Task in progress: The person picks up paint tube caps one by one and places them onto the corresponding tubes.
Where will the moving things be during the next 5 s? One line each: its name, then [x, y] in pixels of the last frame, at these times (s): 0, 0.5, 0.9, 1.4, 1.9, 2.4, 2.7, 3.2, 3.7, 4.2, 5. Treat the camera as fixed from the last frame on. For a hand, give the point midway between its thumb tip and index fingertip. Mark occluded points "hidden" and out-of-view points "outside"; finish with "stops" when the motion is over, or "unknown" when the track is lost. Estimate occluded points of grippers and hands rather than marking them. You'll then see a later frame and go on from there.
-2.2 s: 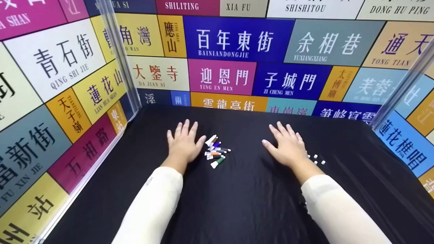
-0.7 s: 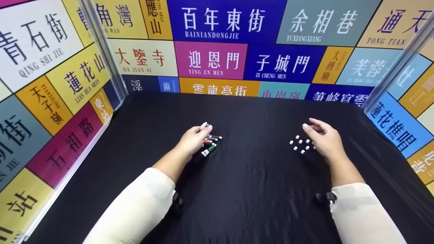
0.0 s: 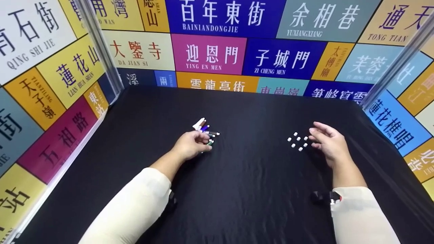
green paint tube: [210, 144] [209, 146] [208, 147] [209, 147] [209, 147] [209, 141] [214, 136] [219, 132] [224, 131] stops
small white tube cap: hidden hidden [310, 141] [310, 140] [309, 141] [312, 137] [312, 131] [312, 126] [310, 123] [310, 120] [301, 117]
left hand: [214, 142] [213, 145] [212, 147] [213, 147] [212, 147] [213, 142] [218, 136] [222, 132] [228, 131] [229, 128] [230, 128]
right hand: [316, 124] [318, 127] [315, 134] [313, 136] [311, 138] [313, 134] [314, 128] [314, 124] [312, 121] [313, 115] [301, 113]

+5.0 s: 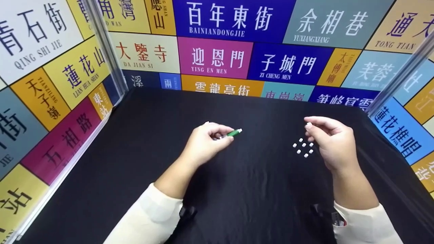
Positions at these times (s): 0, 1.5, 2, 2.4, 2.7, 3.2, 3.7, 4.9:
green paint tube: [233, 134] [246, 141] [248, 145] [250, 148] [251, 150] [252, 151] stops
small white tube cap: [309, 124] [288, 140] [279, 143] [273, 147] [271, 148] [268, 150] stops
left hand: [236, 133] [249, 140] [252, 143] [254, 146] [255, 148] [256, 149] stops
right hand: [309, 119] [290, 140] [282, 144] [278, 148] [275, 148] [272, 151] [269, 152] [275, 146]

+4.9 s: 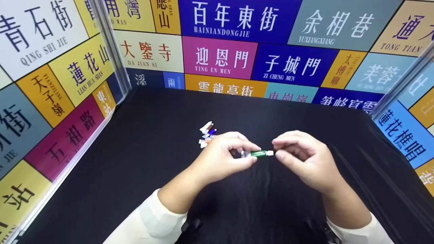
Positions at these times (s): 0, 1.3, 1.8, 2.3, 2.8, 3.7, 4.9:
green paint tube: [257, 154] [257, 155] [257, 154] [257, 154] [258, 155] [258, 155] [260, 187]
small white tube cap: [270, 153] [270, 154] [269, 154] [269, 153] [270, 154] [270, 153] [269, 188]
left hand: [261, 152] [262, 153] [262, 152] [262, 152] [263, 153] [263, 154] [262, 184]
right hand: [280, 147] [274, 154] [279, 150] [277, 157] [273, 155] [273, 152] [300, 123]

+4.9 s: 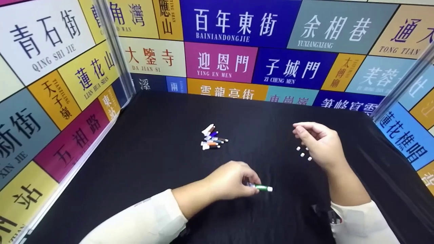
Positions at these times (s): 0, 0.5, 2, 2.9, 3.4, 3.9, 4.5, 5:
green paint tube: [260, 188] [257, 200] [255, 207] stops
small white tube cap: [270, 189] [265, 202] [265, 210] stops
small white tube cap: hidden [314, 155] [314, 155] [314, 155] [313, 153] [313, 151] [312, 144] [311, 144]
left hand: [262, 185] [258, 198] [257, 174] [222, 131] [215, 132] [215, 140] [216, 145] [216, 147]
right hand: [300, 125] [308, 126] [316, 148] [314, 152] [314, 149] [314, 148] [314, 142] [313, 141]

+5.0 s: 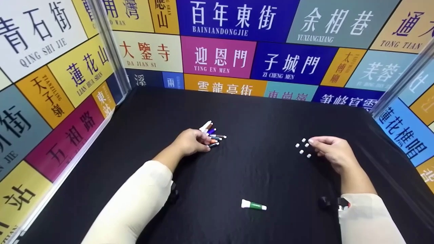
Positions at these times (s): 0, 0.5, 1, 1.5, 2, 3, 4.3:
black paint tube: [212, 146] [211, 145] [214, 140] [218, 136] [228, 135] [243, 136] [257, 142]
small white tube cap: [311, 141] [311, 140] [310, 137] [306, 132] [303, 131] [298, 136] [294, 151]
left hand: [214, 144] [213, 143] [216, 139] [220, 136] [230, 134] [247, 135] [261, 140]
right hand: [312, 138] [312, 138] [312, 133] [307, 129] [305, 128] [301, 132] [295, 150]

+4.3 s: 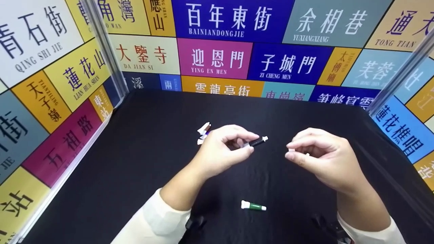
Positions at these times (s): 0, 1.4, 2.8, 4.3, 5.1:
black paint tube: [255, 142] [263, 155] stops
small white tube cap: [292, 150] [278, 154] [275, 152] stops
left hand: [259, 141] [267, 152] stops
right hand: [293, 150] [282, 153] [282, 151] stops

